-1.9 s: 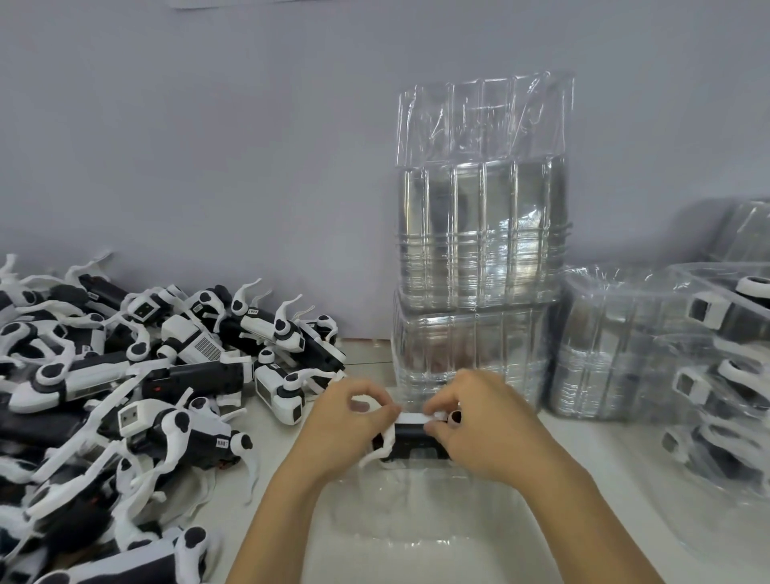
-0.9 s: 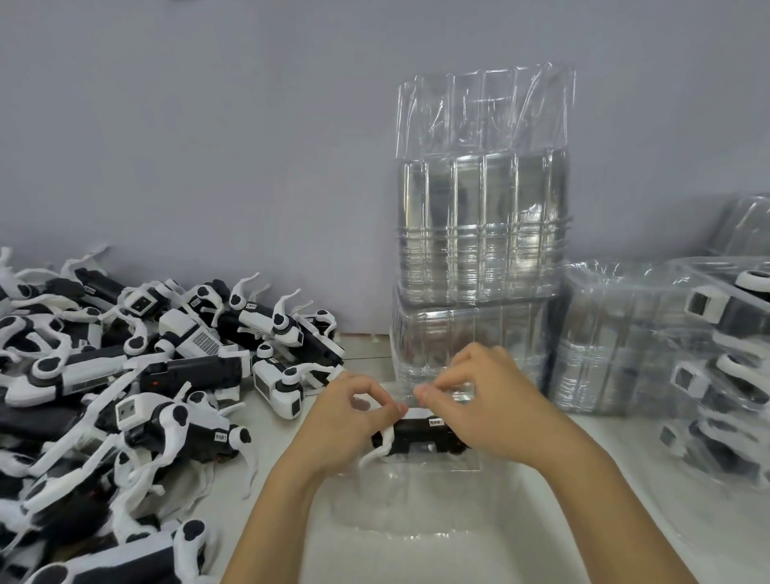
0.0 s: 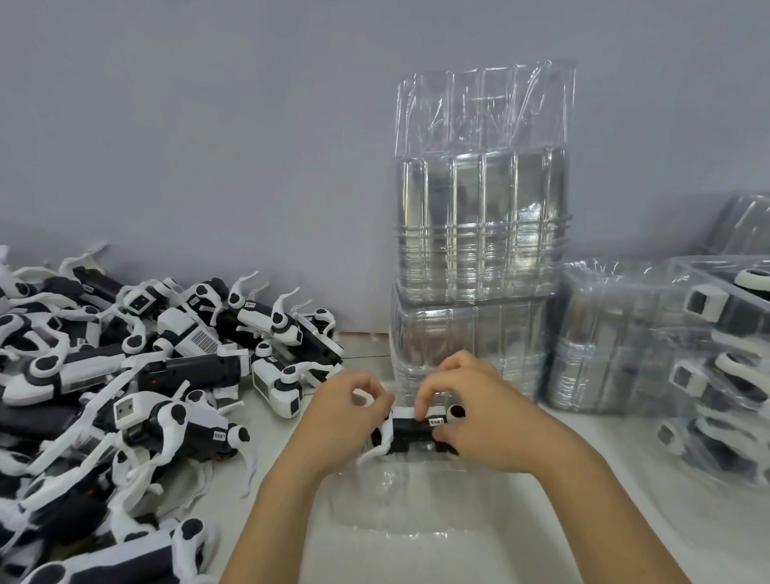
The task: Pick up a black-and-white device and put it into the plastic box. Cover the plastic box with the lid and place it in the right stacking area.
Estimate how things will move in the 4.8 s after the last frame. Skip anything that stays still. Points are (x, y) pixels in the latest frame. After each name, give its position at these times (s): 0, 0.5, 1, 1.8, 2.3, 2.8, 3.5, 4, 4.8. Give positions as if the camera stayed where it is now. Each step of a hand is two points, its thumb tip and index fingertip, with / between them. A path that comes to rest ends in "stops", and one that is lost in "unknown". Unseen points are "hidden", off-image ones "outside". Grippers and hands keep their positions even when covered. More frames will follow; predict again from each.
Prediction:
black-and-white robot dog toy: (416, 432) (426, 429) (427, 429) (425, 427) (427, 431) (423, 362) (373, 271) stops
clear plastic box: (409, 474) (419, 474) (421, 473) (418, 472) (424, 464) (443, 383) (343, 281) stops
left hand: (392, 392)/(383, 409) (466, 447)/(409, 399) (439, 436)/(409, 403) (445, 445)/(419, 398) (450, 489)/(450, 405) (438, 435)/(442, 340) (313, 277)/(362, 277) (308, 275)/(367, 280) (301, 279)/(370, 277)
right hand: (427, 430)/(413, 423) (455, 428)/(441, 409) (446, 428)/(444, 408) (452, 427)/(442, 407) (449, 422)/(441, 401) (567, 256)/(547, 255) (388, 330)/(381, 292) (391, 322)/(385, 287) (390, 329)/(384, 303)

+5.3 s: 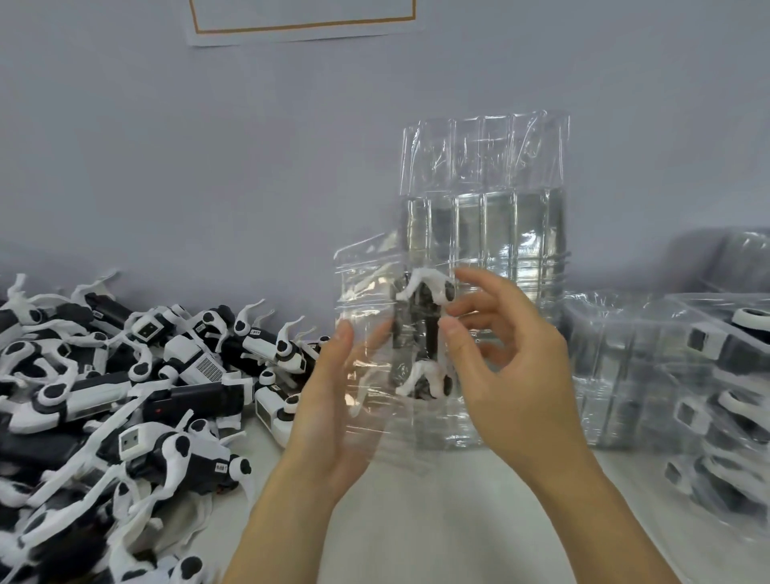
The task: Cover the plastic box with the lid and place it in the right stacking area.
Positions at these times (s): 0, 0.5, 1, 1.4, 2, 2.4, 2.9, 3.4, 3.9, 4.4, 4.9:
black-and-white robot dog toy: (422, 331) (431, 342) (429, 344) (445, 372) (510, 482) (505, 485) (589, 468) (608, 478) (703, 477) (729, 477) (762, 478)
clear plastic box: (391, 349) (398, 361) (399, 359) (463, 397) (537, 511) (502, 519) (548, 513) (591, 515) (727, 514) (742, 508) (762, 501)
left hand: (369, 325)/(408, 326) (374, 336)/(410, 336) (383, 338)/(409, 332) (480, 417)/(461, 353) (582, 571)/(557, 448) (459, 434)/(439, 459) (513, 468)/(522, 454) (557, 472)/(572, 483) (645, 481)/(660, 475) unknown
right hand: (444, 317)/(448, 272) (455, 311)/(456, 280) (461, 314)/(456, 290) (572, 290)/(531, 312) (554, 305)/(521, 320) (447, 381)/(441, 386) (428, 379)/(418, 381) (492, 351)/(480, 352) (561, 340)/(547, 338) (582, 336)/(568, 333) (591, 328)/(574, 319)

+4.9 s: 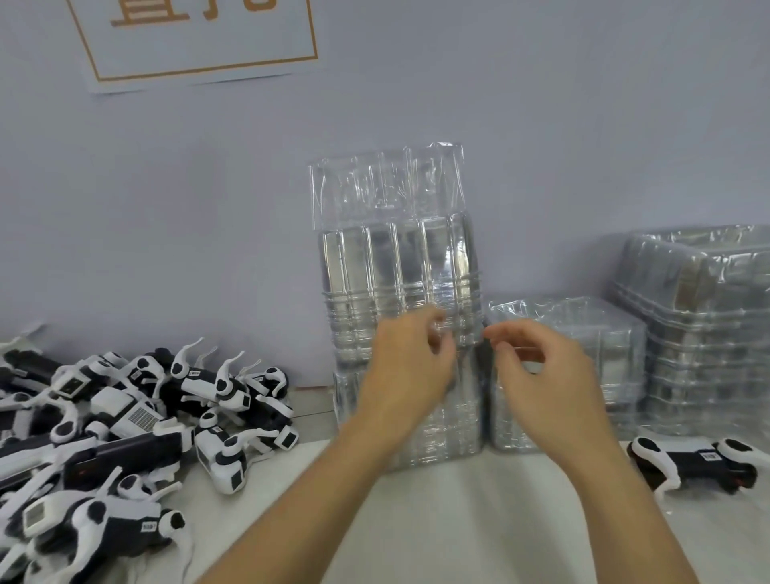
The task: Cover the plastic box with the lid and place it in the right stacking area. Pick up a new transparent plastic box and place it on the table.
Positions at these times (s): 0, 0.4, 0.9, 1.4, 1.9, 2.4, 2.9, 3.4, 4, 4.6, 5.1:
clear plastic box: (387, 187) (402, 184) (416, 118) (328, 318) (359, 360) (364, 344) (359, 288) (273, 341) (297, 351) (361, 415) (355, 439)
left hand: (450, 331)/(452, 315) (423, 228)/(388, 125) (425, 168)/(378, 90) (320, 380)/(309, 349) (356, 448)/(371, 391) (370, 403)/(263, 331) (287, 340)/(322, 340) (237, 348)/(215, 345) (275, 362)/(245, 297) (370, 469)/(348, 357) (302, 428)/(318, 377)
right hand: (499, 343)/(480, 337) (483, 350)/(464, 344) (477, 347)/(457, 339) (448, 307)/(417, 296) (397, 347)/(452, 270) (410, 328)/(460, 279) (428, 314)/(435, 285) (356, 381)/(400, 296) (373, 410)/(400, 293) (379, 423)/(392, 339) (419, 383)/(427, 319)

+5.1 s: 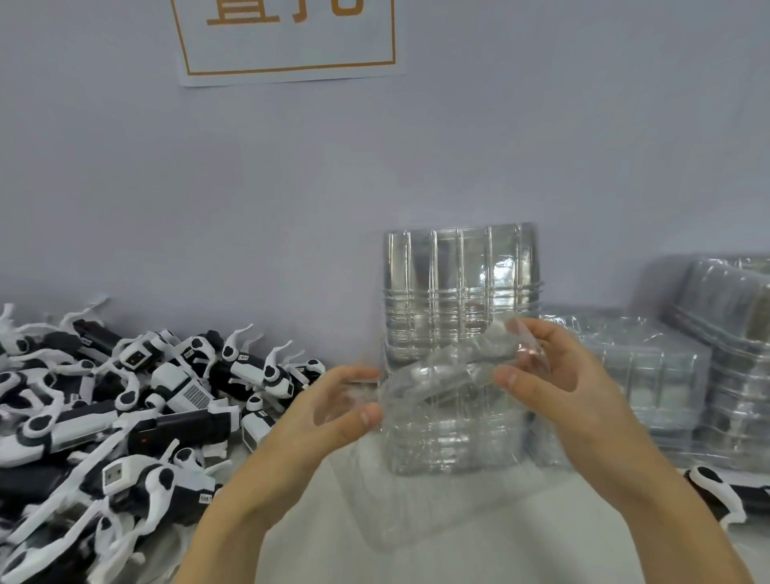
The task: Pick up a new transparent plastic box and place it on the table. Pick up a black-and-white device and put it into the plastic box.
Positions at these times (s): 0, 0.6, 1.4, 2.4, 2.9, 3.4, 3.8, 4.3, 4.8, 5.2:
clear plastic box: (439, 434) (432, 462) (421, 522) (416, 528) stops
black-and-white robot dog toy: (256, 430) (256, 430) (256, 430) (261, 426) (226, 379) (351, 353) (441, 398) (414, 413) (393, 411) (391, 429)
left hand: (386, 418)/(384, 371) (367, 396)/(368, 412) (335, 418)/(331, 432) (272, 427)/(263, 425) (228, 363)/(222, 376) (285, 343)/(311, 326) (379, 372)/(408, 342) (364, 400)/(370, 381) (364, 398)/(368, 378) (348, 442)/(367, 420)
right hand: (501, 386)/(500, 325) (472, 403)/(482, 423) (468, 446)/(487, 468) (465, 431)/(486, 452) (468, 425)/(486, 422) (479, 352)/(447, 347) (459, 387)/(444, 368) (436, 422)/(424, 392) (412, 440)/(411, 418) (412, 458)/(414, 444)

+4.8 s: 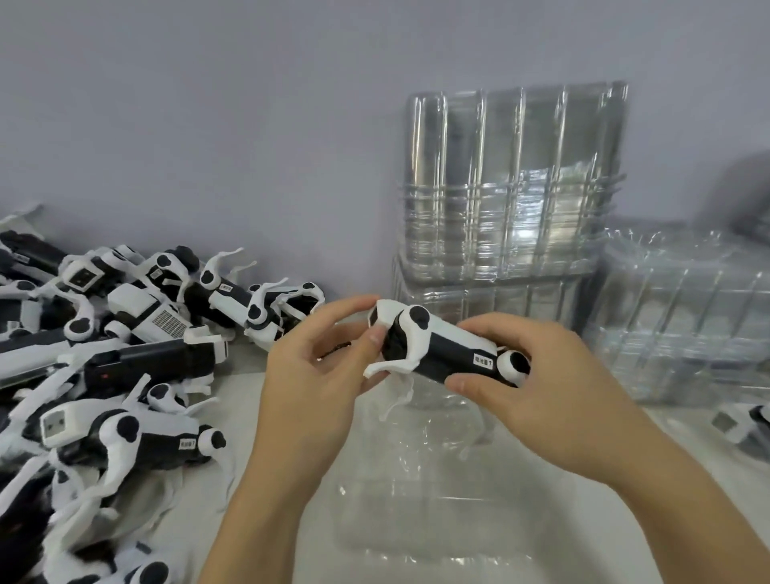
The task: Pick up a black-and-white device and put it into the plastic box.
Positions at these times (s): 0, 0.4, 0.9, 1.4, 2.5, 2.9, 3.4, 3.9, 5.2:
black-and-white robot dog toy: (448, 350) (437, 375) (431, 403) (432, 406) (427, 411) (428, 415) (425, 419) (430, 421) (408, 424)
left hand: (381, 328)/(388, 302) (358, 376)/(381, 352) (363, 385)/(386, 379) (380, 377)/(392, 387) (373, 385)/(387, 380) (370, 397)/(385, 379) (371, 412)/(390, 383) (372, 413)/(391, 383) (378, 425)/(392, 384)
right hand: (444, 378)/(444, 353) (440, 398)/(443, 382) (434, 423)/(431, 401) (442, 427)/(426, 399) (436, 429)/(420, 404) (431, 432)/(421, 409) (434, 425)/(427, 409) (434, 436)/(423, 388) (383, 431)/(371, 403)

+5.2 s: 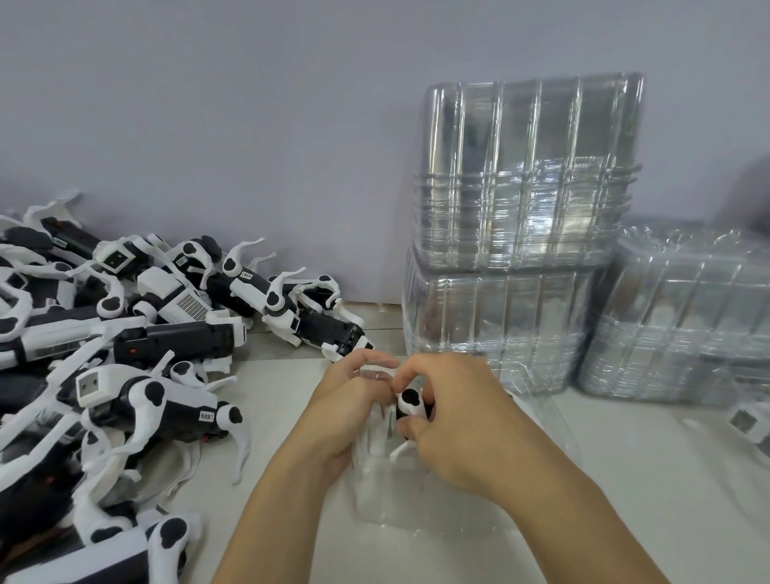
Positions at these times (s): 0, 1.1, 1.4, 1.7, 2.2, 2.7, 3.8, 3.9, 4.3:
black-and-white robot dog toy: (419, 407) (453, 412) (456, 412) (484, 413) (486, 412) (477, 418) (440, 414) stops
left hand: (389, 408)/(404, 371) (394, 405)/(409, 368) (390, 386)/(398, 362) (510, 396)/(509, 380) (526, 415)/(518, 389) (488, 403)/(496, 365) (424, 376)/(409, 364) stops
right hand: (394, 413)/(383, 384) (510, 415)/(516, 401) (524, 408)/(525, 390) (521, 404)/(530, 399) (532, 421)/(544, 412) (526, 421)/(542, 414) (467, 400)/(475, 385) (467, 400)/(475, 386) (463, 386)/(466, 383)

